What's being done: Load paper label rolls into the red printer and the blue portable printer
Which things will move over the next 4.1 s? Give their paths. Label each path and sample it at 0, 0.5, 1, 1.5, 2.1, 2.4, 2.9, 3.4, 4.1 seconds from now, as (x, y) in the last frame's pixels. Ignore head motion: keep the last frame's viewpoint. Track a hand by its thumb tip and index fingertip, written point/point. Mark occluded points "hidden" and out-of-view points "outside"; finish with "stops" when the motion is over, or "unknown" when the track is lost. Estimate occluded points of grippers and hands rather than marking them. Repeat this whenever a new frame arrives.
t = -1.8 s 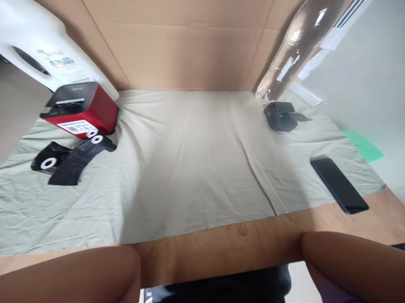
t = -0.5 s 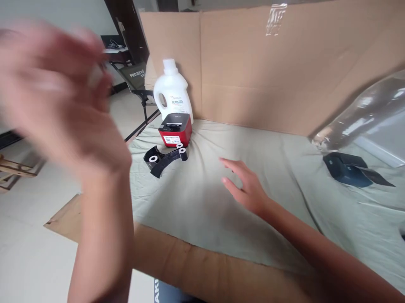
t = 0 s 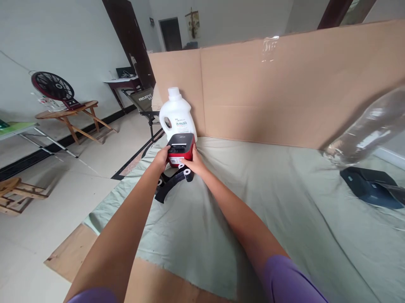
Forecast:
red printer with black lid: (181, 149) (213, 134) (279, 187) (272, 190) stops
left hand: (171, 146)/(174, 147) (198, 133)/(197, 124) (268, 199)/(255, 172) (258, 192)/(248, 173) (258, 197)/(251, 177) (261, 199)/(255, 181) (260, 199)/(257, 191) (258, 196)/(254, 191) (257, 198)/(258, 192)

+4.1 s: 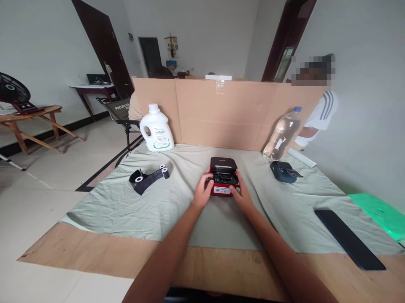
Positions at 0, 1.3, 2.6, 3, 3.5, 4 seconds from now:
thick black label roll with white sides: (138, 178) (138, 178) (140, 180) (132, 167) (168, 169) hidden
left hand: (212, 180)/(214, 177) (213, 179)/(214, 174) (213, 178)/(216, 173) (210, 180)/(214, 173) (211, 178)/(216, 175) (216, 185)/(210, 170)

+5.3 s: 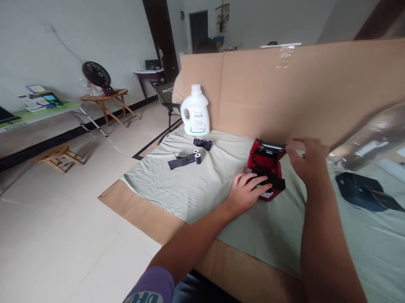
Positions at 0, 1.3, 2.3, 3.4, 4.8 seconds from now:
thin black label roll: (204, 144) (204, 144) (205, 145) (186, 173) (185, 177)
left hand: (259, 189)/(271, 185) (258, 186)/(254, 162) (219, 148)/(217, 137) (197, 170)/(200, 160) (156, 180)/(149, 174)

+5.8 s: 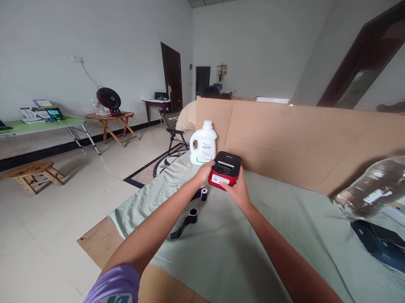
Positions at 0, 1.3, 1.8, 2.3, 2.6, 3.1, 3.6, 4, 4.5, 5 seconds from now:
red printer with black lid: (225, 170) (201, 173) stops
dark blue portable printer: (381, 245) (383, 248) (343, 224) (272, 209) (271, 211) (271, 213) stops
left hand: (218, 162)/(221, 161) outside/(289, 276) outside/(295, 287) outside/(294, 285) outside/(292, 287) (257, 207)/(260, 205) (257, 210)/(262, 203) (256, 213)/(260, 203) (255, 211)/(260, 204) (268, 213)/(263, 203)
right hand: (221, 182)/(235, 164) (377, 261)/outside (322, 223)/(341, 229) (261, 212)/(275, 211) (260, 218)/(287, 212) (263, 225)/(279, 213) (269, 228)/(283, 213) (273, 229)/(285, 213) (273, 228)/(286, 210) (289, 221)/(282, 204)

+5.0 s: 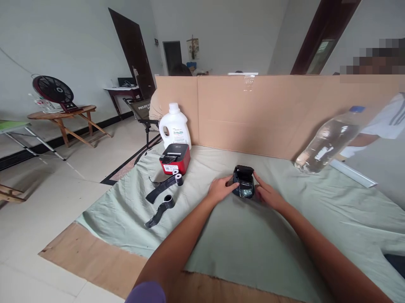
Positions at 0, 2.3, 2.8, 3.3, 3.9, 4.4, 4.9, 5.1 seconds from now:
thin black label roll: (168, 201) (168, 201) (169, 199) (205, 180) (243, 173) (240, 177) hidden hidden
left hand: (238, 183)/(235, 176) (224, 205)/(223, 200) unknown
right hand: (256, 187)/(252, 173) (177, 191)/(170, 184) (169, 203)/(166, 196) (210, 185)/(204, 174) (247, 173)/(242, 170) (244, 176)/(248, 170) (247, 166)/(247, 159) (247, 170)/(242, 167)

